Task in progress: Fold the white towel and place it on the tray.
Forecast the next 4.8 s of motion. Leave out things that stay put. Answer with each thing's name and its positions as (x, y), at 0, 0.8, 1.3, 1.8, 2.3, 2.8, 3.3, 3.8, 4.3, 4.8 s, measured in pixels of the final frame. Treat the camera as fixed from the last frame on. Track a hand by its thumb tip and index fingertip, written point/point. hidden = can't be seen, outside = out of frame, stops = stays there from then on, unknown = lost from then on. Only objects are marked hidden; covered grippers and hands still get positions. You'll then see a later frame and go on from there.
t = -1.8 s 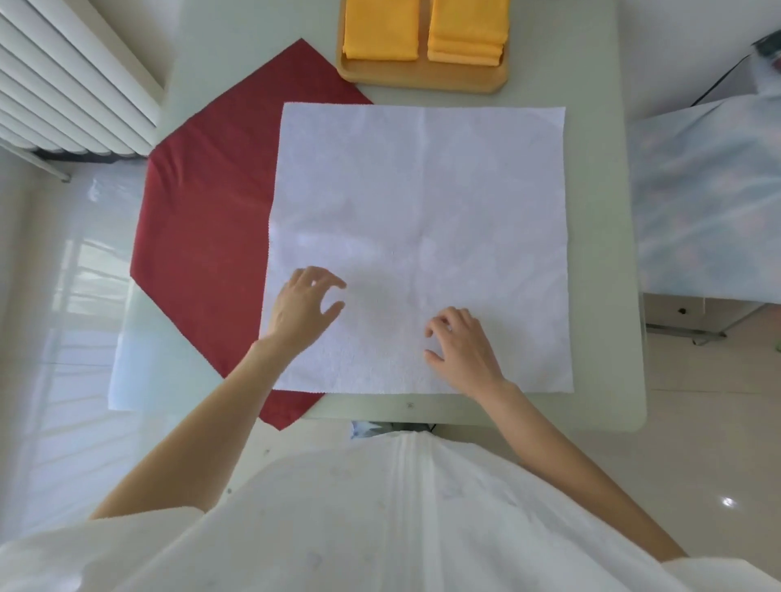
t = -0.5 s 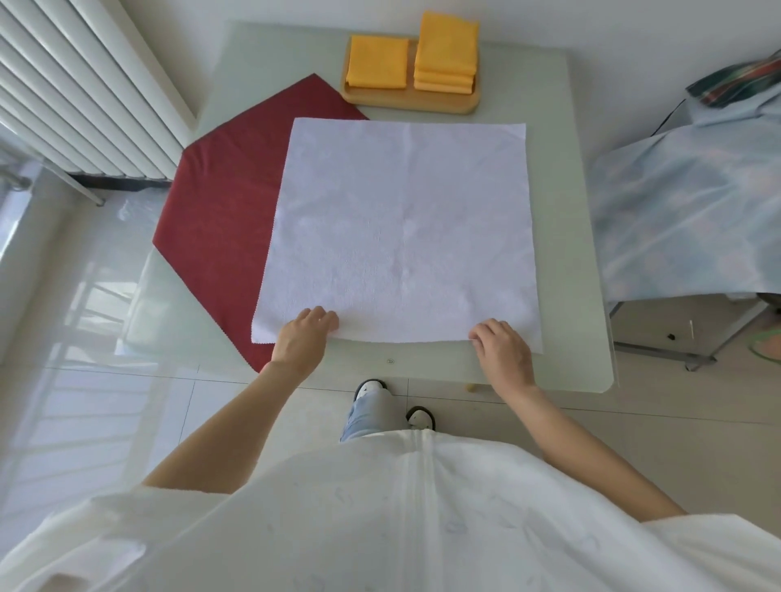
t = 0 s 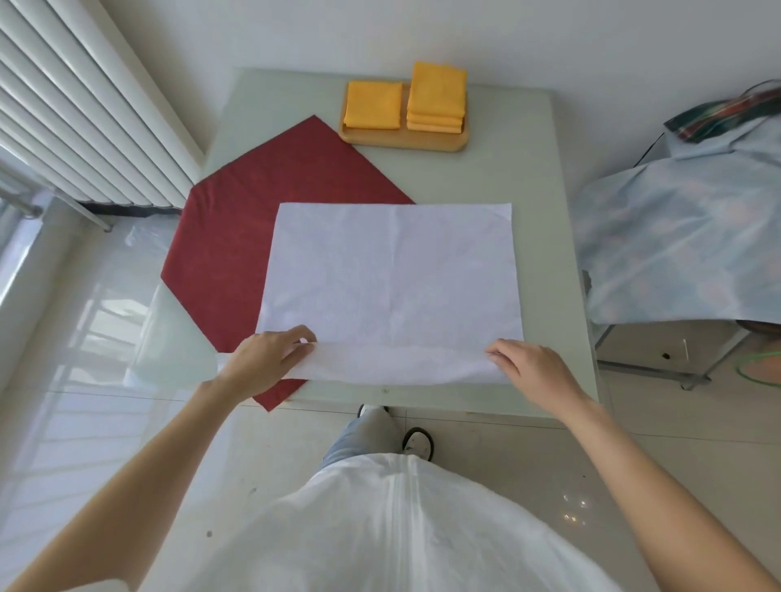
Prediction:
white towel: (393, 287) (395, 264) (392, 262) (394, 260) (386, 235) (386, 225) (383, 227) (383, 224) (412, 196) (431, 227)
left hand: (308, 343)/(310, 341) (328, 204)/(330, 209) (334, 206)/(334, 202) (334, 204)/(334, 204) (330, 171)/(328, 166) (335, 257)/(328, 238) (274, 257)/(258, 252) (270, 249)/(261, 249) (421, 218)/(418, 213) (401, 288)/(405, 262)
right hand: (494, 353)/(492, 355) (482, 213)/(480, 215) (472, 208)/(471, 210) (474, 208)/(472, 206) (473, 192)/(467, 186) (374, 276)/(376, 248) (372, 271)/(380, 237) (380, 271)/(394, 244) (456, 224)/(451, 218) (476, 255)/(478, 244)

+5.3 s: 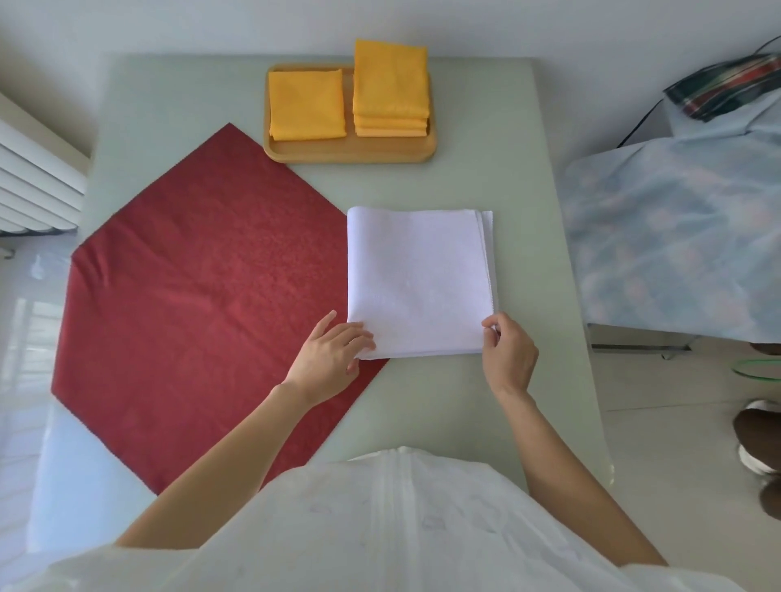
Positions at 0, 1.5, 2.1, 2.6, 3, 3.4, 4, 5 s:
white towel: (421, 283) (426, 286) (423, 285) (418, 246) (416, 247) (413, 246) (441, 291) (443, 300)
left hand: (348, 363)/(369, 350) (361, 347)/(365, 350) (330, 309)/(356, 292) (352, 271)/(351, 277) (349, 267)/(346, 276) (361, 240)/(347, 208) (395, 342)/(387, 340) (389, 318)/(420, 300)
right hand: (496, 332)/(488, 327) (465, 365)/(463, 354) (488, 344)/(472, 340) (461, 214)/(457, 219) (458, 212)/(453, 218) (455, 213)/(454, 215) (484, 318)/(470, 304) (479, 327)/(473, 325)

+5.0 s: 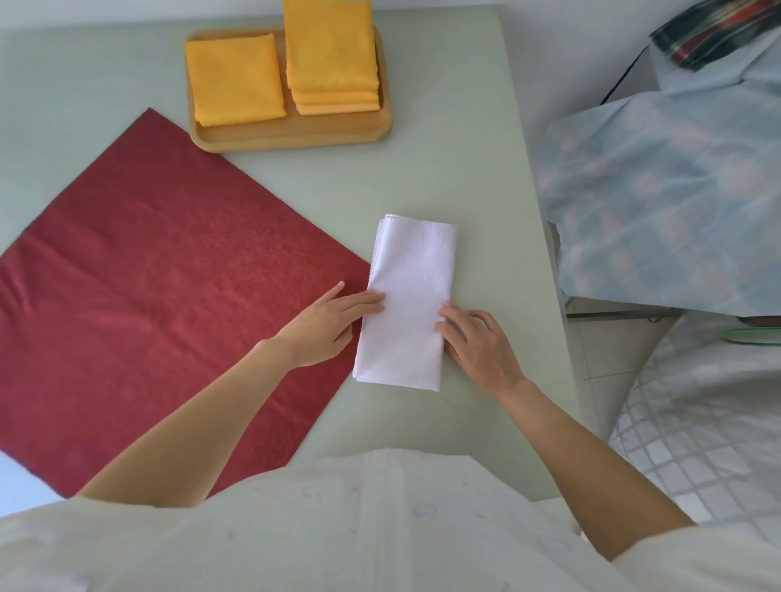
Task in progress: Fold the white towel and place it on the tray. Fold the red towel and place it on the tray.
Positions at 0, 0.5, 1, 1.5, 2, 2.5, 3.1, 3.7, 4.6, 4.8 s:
white towel: (406, 303) (417, 260) (416, 259) (414, 255) (329, 182) (220, 64) (231, 74) (229, 67) stops
red towel: (165, 305) (165, 305) (165, 305) (165, 305) (165, 305) (165, 305) (165, 305) (167, 311) (306, 362) (328, 377)
left hand: (350, 325)/(382, 302) (379, 267)/(370, 273) (379, 262)/(365, 268) (389, 264)/(368, 196) (290, 165)/(281, 170) (175, 76)/(176, 42) (198, 86)/(201, 59) (188, 267)/(179, 233) (312, 410)/(300, 350) (341, 418)/(321, 361)
right hand: (449, 326)/(443, 325) (457, 276)/(459, 280) (457, 272)/(448, 250) (448, 252)/(437, 234) (363, 165)/(349, 142) (255, 59)/(246, 32) (281, 64)/(261, 47) (266, 282)/(261, 257) (390, 361)/(386, 323) (409, 425)/(408, 388)

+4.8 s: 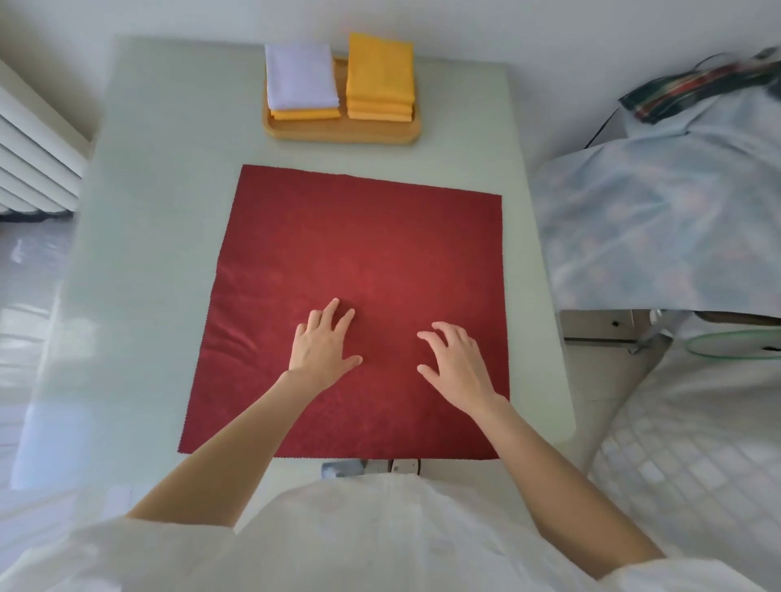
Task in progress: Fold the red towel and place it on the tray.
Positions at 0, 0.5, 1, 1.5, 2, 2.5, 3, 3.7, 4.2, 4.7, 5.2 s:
red towel: (360, 305) (386, 342) (388, 359) (409, 422) (384, 337) (373, 314) (369, 304) (377, 308) (388, 328) (394, 337) (312, 336)
left hand: (362, 353)/(349, 303) (377, 444)/(366, 403) (334, 462)/(349, 425) (316, 453)/(313, 443) (292, 290)/(293, 289) (293, 272)/(293, 275) (296, 263)/(290, 263) (375, 331)/(372, 301) (376, 391)/(366, 349) (377, 390)/(362, 355) (234, 324)/(265, 326)
right hand: (421, 362)/(422, 331) (444, 448)/(450, 422) (467, 454)/(461, 446) (496, 436)/(495, 438) (477, 284)/(477, 276) (470, 263)/(469, 267) (465, 250)/(471, 254) (430, 341)/(426, 326) (500, 371)/(514, 350) (507, 348)/(520, 333) (302, 344)/(301, 303)

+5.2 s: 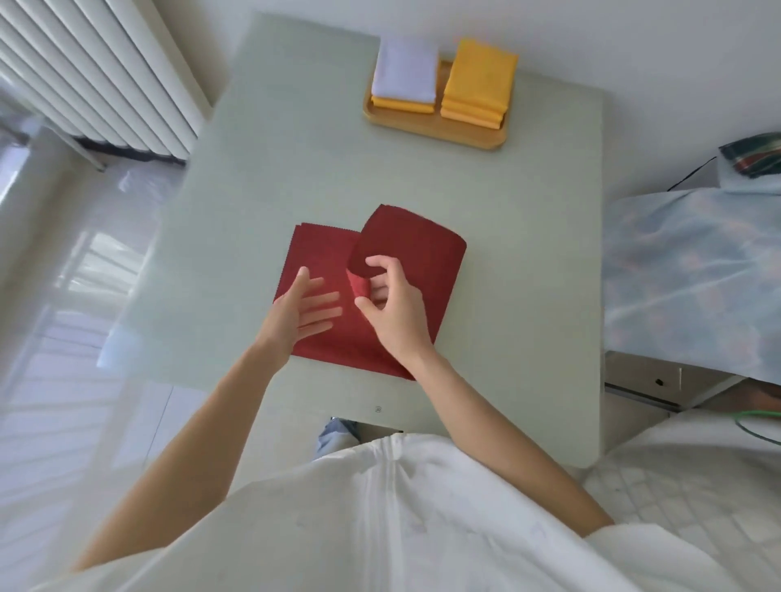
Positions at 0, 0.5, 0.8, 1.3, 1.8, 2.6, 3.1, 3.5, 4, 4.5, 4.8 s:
red towel: (384, 281) (355, 293) (336, 294) (330, 297) (335, 298) (333, 293) (335, 265) (343, 262) (342, 263) (324, 277) (332, 285)
left hand: (306, 269)/(328, 280) (298, 305)/(296, 296) (254, 326)/(262, 317) (253, 334)/(252, 325) (257, 332)/(257, 322) (268, 336)/(273, 341) (278, 240)/(277, 241) (305, 226)/(306, 227) (305, 222)/(300, 214) (301, 289)/(300, 277) (286, 309)/(305, 295)
right hand: (359, 300)/(367, 264) (393, 345)/(410, 314) (372, 353)/(386, 313) (363, 366)/(386, 315) (389, 305)/(405, 276) (412, 349)/(391, 323) (399, 294)/(404, 303) (405, 282)/(414, 286) (406, 265)/(413, 258) (375, 305)/(381, 300) (374, 305)/(365, 298)

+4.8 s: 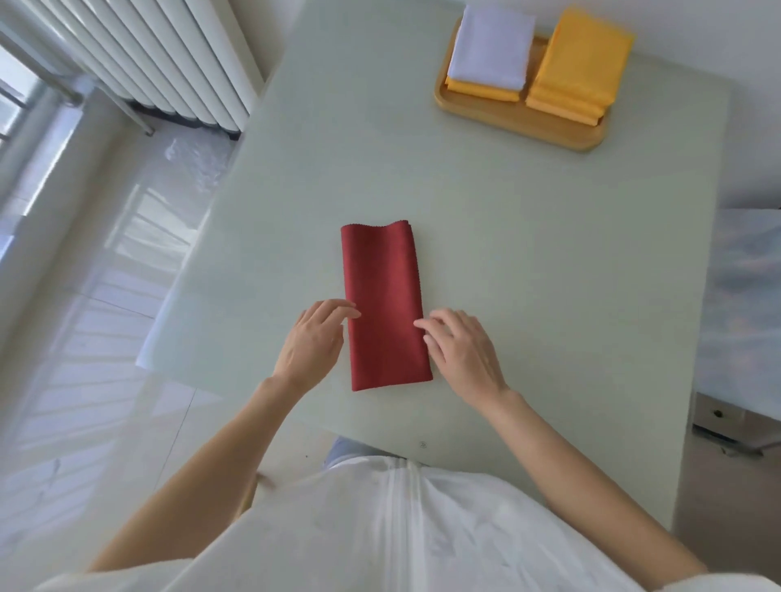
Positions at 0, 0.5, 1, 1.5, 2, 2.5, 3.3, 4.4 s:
red towel: (386, 305) (385, 305) (382, 295) (375, 263) (369, 260) (375, 241) (503, 14) (497, 32)
left hand: (333, 327)/(355, 314) (349, 345)/(356, 319) (342, 309)/(348, 302) (345, 271)/(336, 283) (335, 266)/(325, 274) (356, 230)/(353, 230) (463, 21)/outside (460, 38)/(474, 18)
right hand: (432, 334)/(421, 325) (436, 316)/(415, 310) (426, 325)/(414, 304) (412, 276)/(423, 296) (407, 267)/(422, 279) (407, 241)/(424, 243) (530, 30)/outside (532, 44)/(536, 10)

